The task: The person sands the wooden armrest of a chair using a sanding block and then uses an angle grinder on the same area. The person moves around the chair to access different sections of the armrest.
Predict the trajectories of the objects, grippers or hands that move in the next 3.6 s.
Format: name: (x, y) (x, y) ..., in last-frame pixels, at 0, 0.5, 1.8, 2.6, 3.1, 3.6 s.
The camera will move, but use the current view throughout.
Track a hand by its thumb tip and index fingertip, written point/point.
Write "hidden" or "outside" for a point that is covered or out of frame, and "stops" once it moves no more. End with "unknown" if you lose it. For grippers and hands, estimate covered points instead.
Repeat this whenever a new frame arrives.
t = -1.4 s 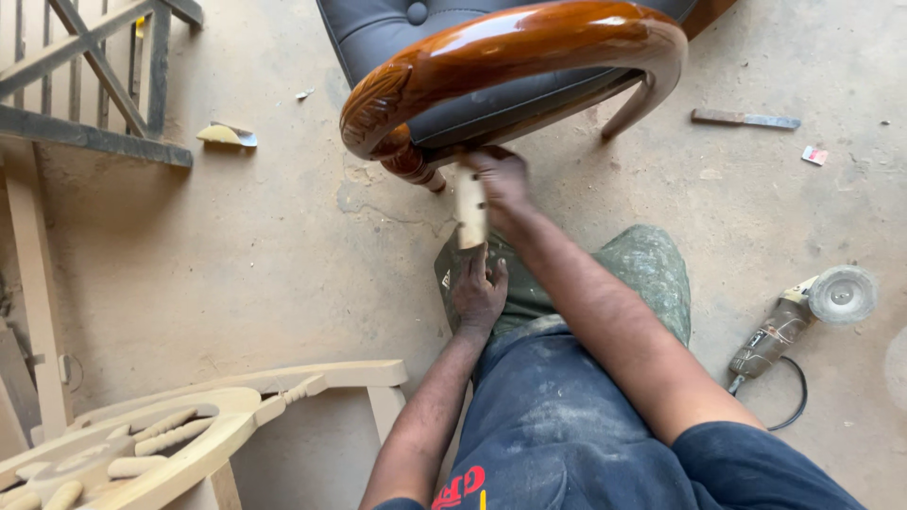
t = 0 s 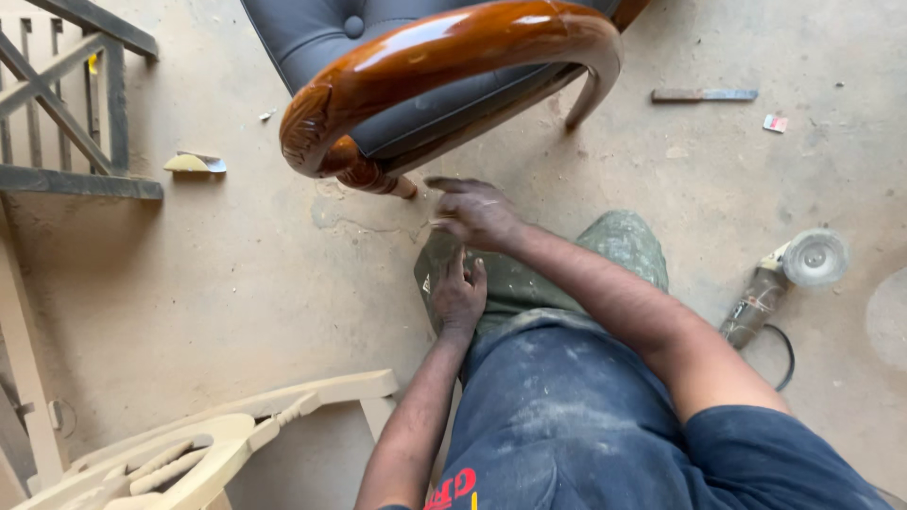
pale wooden sanding block: (444, 210) (544, 188) (456, 165) (490, 146) (618, 217) (698, 294)
left hand: (479, 265)/(461, 246) (480, 262)/(460, 242) (478, 262)/(460, 243) (479, 262)/(461, 242) (490, 264)/(474, 242) (542, 307)/(541, 283)
right hand: (433, 216)/(439, 205) (546, 142)/(578, 100) (482, 181)/(439, 142) (514, 157)/(473, 117) (627, 197)/(639, 159) (665, 329)/(664, 309)

